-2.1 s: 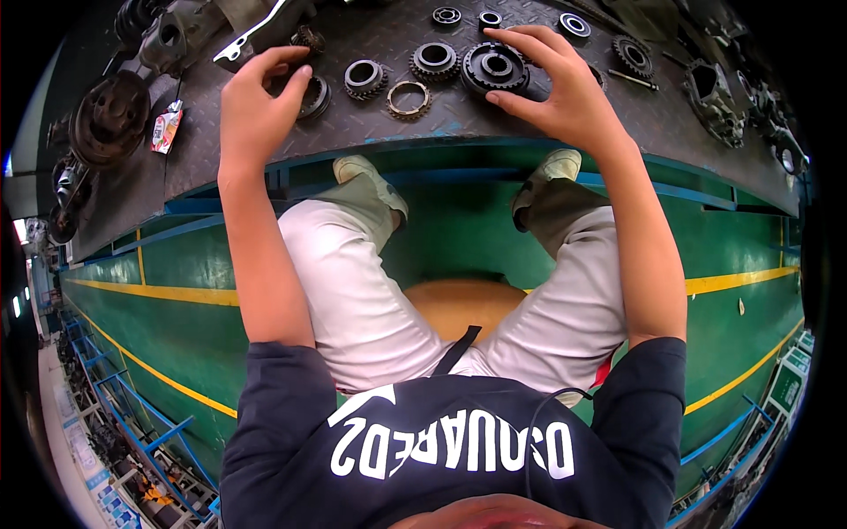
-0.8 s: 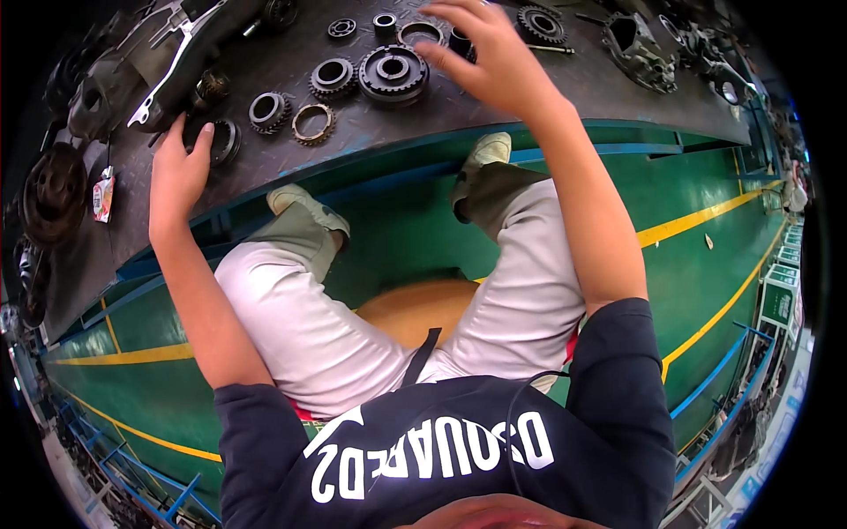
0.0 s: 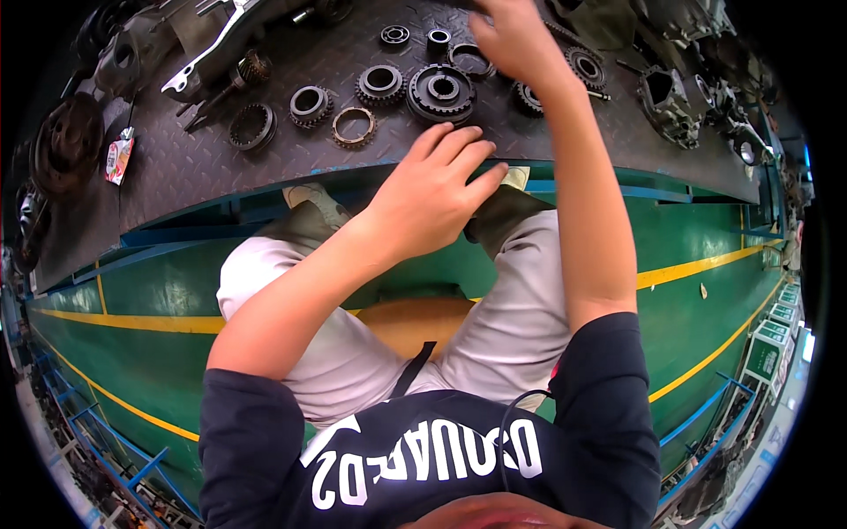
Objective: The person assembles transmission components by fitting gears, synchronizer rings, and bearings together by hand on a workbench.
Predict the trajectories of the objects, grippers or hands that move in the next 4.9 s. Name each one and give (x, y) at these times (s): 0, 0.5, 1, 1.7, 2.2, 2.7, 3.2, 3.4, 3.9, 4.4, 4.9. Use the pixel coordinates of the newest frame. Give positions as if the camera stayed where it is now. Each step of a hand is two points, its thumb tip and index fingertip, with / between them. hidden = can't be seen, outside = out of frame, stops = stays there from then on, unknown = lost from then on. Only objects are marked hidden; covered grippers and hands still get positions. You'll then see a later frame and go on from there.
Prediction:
brass synchronizer ring: (353, 127) (353, 127) (353, 127) (343, 132) (414, 60) (440, 106) (400, 130) (376, 131) (355, 136) stops
dark synchronizer ring: (471, 60) (471, 60) (471, 60) (471, 60) (471, 60) (471, 60) (471, 60) (471, 60) (473, 61) (457, 59) (447, 83)
left hand: (467, 190)/(495, 164) (484, 240)/(490, 220) (444, 259)/(436, 234) (441, 272)/(447, 251) (468, 279)/(463, 259) (470, 283)/(468, 258) (466, 286)/(477, 258) (466, 284)/(472, 257) (465, 287)/(469, 259) (470, 285)/(474, 257) (474, 287)/(478, 259)
right hand: (477, 12)/outside (443, 135)/(408, 53) (453, 121)/(416, 68) (363, 133)/(332, 115) (415, 14)/(407, 25) (435, 55)/(446, 42) (387, 84)/(372, 80) (365, 97)/(354, 92) (493, 68)/(482, 46) (474, 42)/(474, 44) (436, 98)/(436, 63)

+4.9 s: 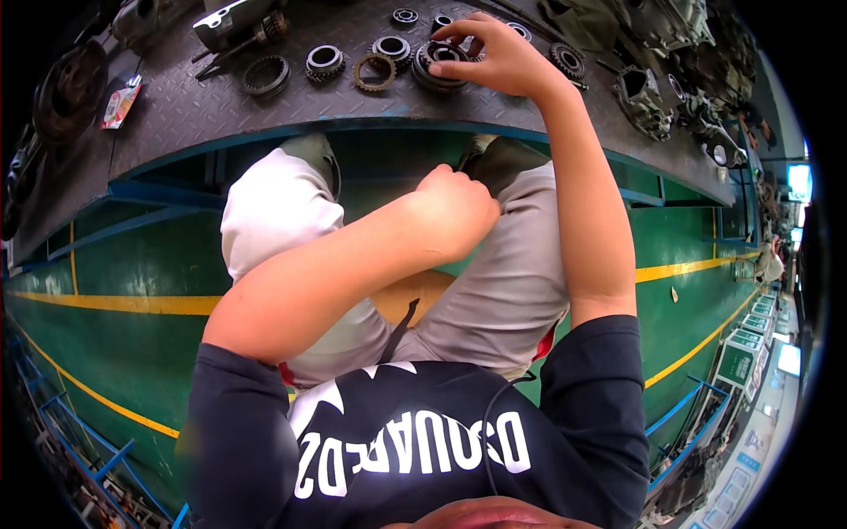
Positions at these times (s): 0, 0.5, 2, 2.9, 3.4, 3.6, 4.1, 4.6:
dark synchronizer ring: (449, 54) (445, 55) (444, 57) (441, 57) (440, 58) (440, 57) outside (449, 6)
medium steel gear: (390, 52) (390, 52) (390, 52) (390, 52) (389, 50) (388, 46) outside (395, 4)
left hand: (461, 243)/(465, 217) (461, 243)/(464, 217) (460, 238)/(466, 212) (395, 105)/(388, 89) (394, 77)/(382, 34) (388, 67)/(384, 27) outside (407, 21)/outside
right hand: (438, 66)/(439, 40) (435, 77)/(427, 37) (433, 70)/(438, 27) (434, 72)/(430, 29) (445, 83)/(430, 27) (447, 80)/(434, 27) (460, 2)/outside outside

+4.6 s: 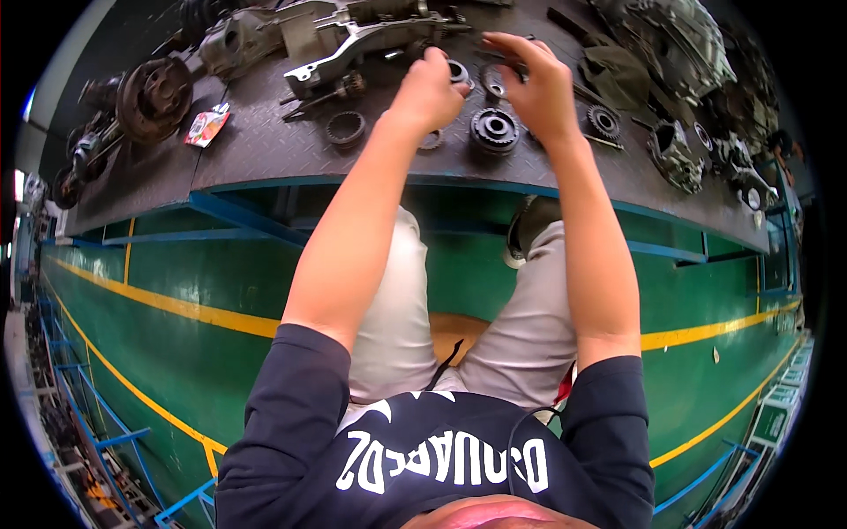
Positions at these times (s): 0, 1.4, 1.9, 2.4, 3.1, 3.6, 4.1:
dark synchronizer ring: (498, 81) (622, 132) (591, 103) (500, 85) (495, 69) (500, 77) (500, 68)
medium steel gear: (455, 74) (471, 95) (436, 104) stops
large helical gear: (603, 122) (603, 122) (603, 122) (589, 104) (555, 70) (519, 65) (511, 58)
left hand: (466, 90)/(439, 62) (475, 109)/(476, 85) (525, 114)/(517, 85) (517, 90)/(510, 93) (463, 31)/(518, 74) (473, 44)/(536, 46) (470, 35)/(532, 40)
right hand: (504, 63)/(488, 36) (628, 121)/(631, 117) (601, 97)/(599, 93) (571, 100)/(593, 83) (560, 92)/(552, 39) (519, 99)/(520, 27) (507, 97)/(524, 18)

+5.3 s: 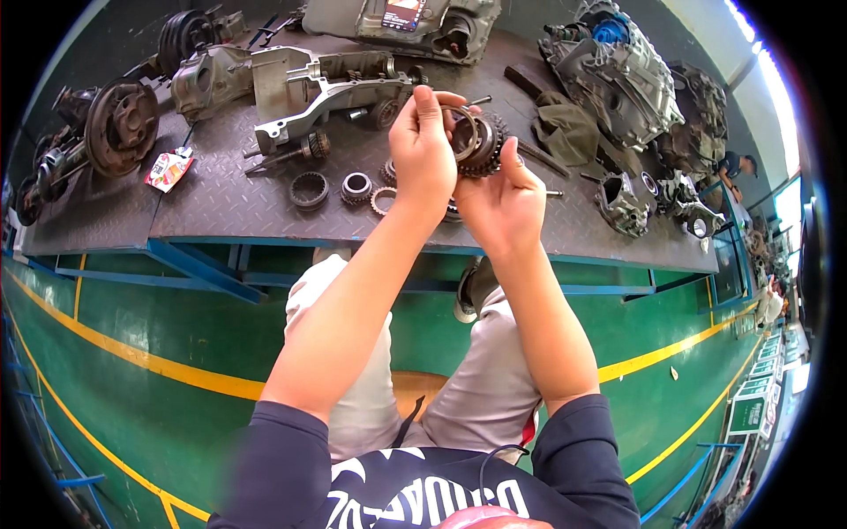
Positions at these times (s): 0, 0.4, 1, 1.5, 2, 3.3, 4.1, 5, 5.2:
dark synchronizer ring: (459, 134) (472, 145) (476, 136) (466, 138) (469, 139) hidden (489, 191) hidden hidden
large helical gear: (479, 143) (486, 150) (489, 138) (477, 140) (480, 145) (425, 140) (294, 131) (381, 143) (400, 146)
steel bushing sleeve: (451, 159) (451, 159) (451, 159) (451, 159) (451, 159) (451, 159) (451, 159) (456, 187) (456, 187)
left hand: (412, 87)/(455, 106) (475, 101)/(486, 125) (444, 108)/(454, 101) (450, 110)/(459, 127) (460, 115)/(468, 134) (405, 98)/(426, 109) (289, 133)/(305, 123) (354, 134)/(380, 128) (370, 130)/(394, 130)
right hand: (515, 139)/(478, 115) (508, 144)/(473, 122) (518, 136)/(491, 119) (493, 146)/(485, 122) (488, 149)/(488, 125) (484, 149)/(482, 135) (468, 159)/(466, 138) (460, 196)/(462, 185) (458, 194)/(461, 181)

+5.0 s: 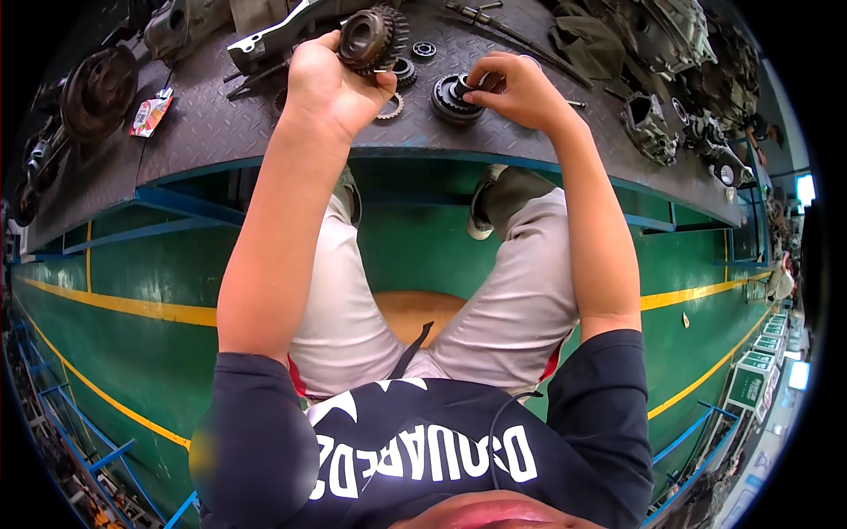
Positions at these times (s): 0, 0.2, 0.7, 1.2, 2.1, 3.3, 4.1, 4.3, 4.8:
large helical gear: (373, 40) (397, 42) (439, 39) (494, 70) (480, 75) (467, 84) stops
left hand: (341, 33)/(371, 24) (359, 26)/(388, 25) (446, 49)/(431, 30) (465, 82)/(482, 72) (452, 91)/(464, 75) (443, 102)/(444, 61) (459, 100)/(446, 52) (438, 76)/(424, 42) (388, 118)/(393, 68)
right hand: (470, 97)/(473, 85) (468, 94)/(471, 82) (475, 94)/(476, 47) (473, 96)/(474, 40) (476, 96)/(477, 79) (469, 116)/(467, 63) (509, 94)/(475, 48) (520, 81)/(486, 47) (509, 113)/(500, 77)

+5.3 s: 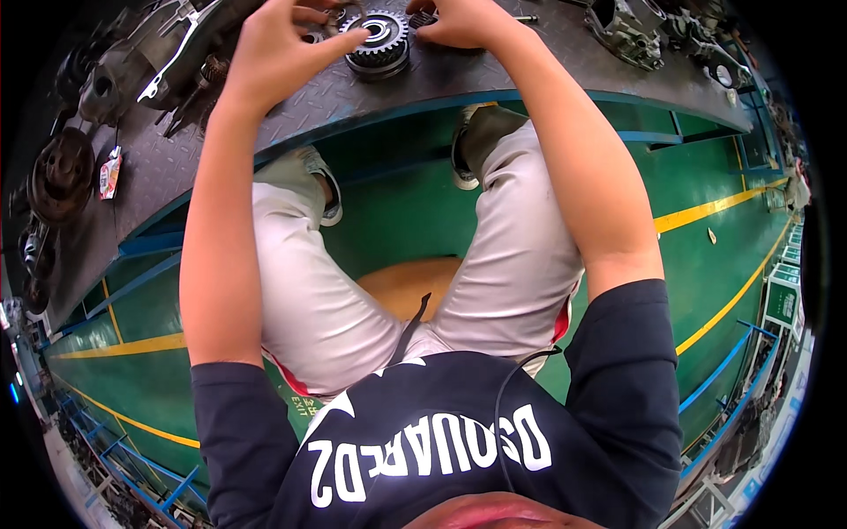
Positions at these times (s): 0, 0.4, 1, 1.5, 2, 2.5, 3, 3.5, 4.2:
brass synchronizer ring: (344, 17) (348, 30) (286, 48) (308, 80) stops
dark synchronizer ring: hidden hidden hidden hidden (469, 41) (469, 41) (447, 39) outside (475, 40)
medium steel gear: (310, 48) (310, 48) (310, 48) (310, 48) (309, 47) (295, 35) (251, 7) (282, 16) (284, 38)
dark needle bearing: (421, 20) outside (409, 21) (418, 21) stops
small dark gear: (451, 35) (451, 35) (451, 35) (458, 31) (372, 2) (505, 32) (479, 30) (443, 30) (443, 30)
left hand: (370, 28)/outside (379, 47)/(370, 8) (315, 48)/(296, 21) (293, 48)/(286, 38) (325, 51)/(301, 32) (304, 21)/(292, 28) (229, 11)/outside (257, 6)/(294, 7) (296, 31)/(278, 23)
right hand: (412, 16)/outside (425, 12)/outside (434, 32)/outside (471, 49)/(453, 16) (451, 31)/outside (502, 66)/(490, 28) (446, 62)/(450, 31) (512, 8)/outside (478, 53)/(477, 25)

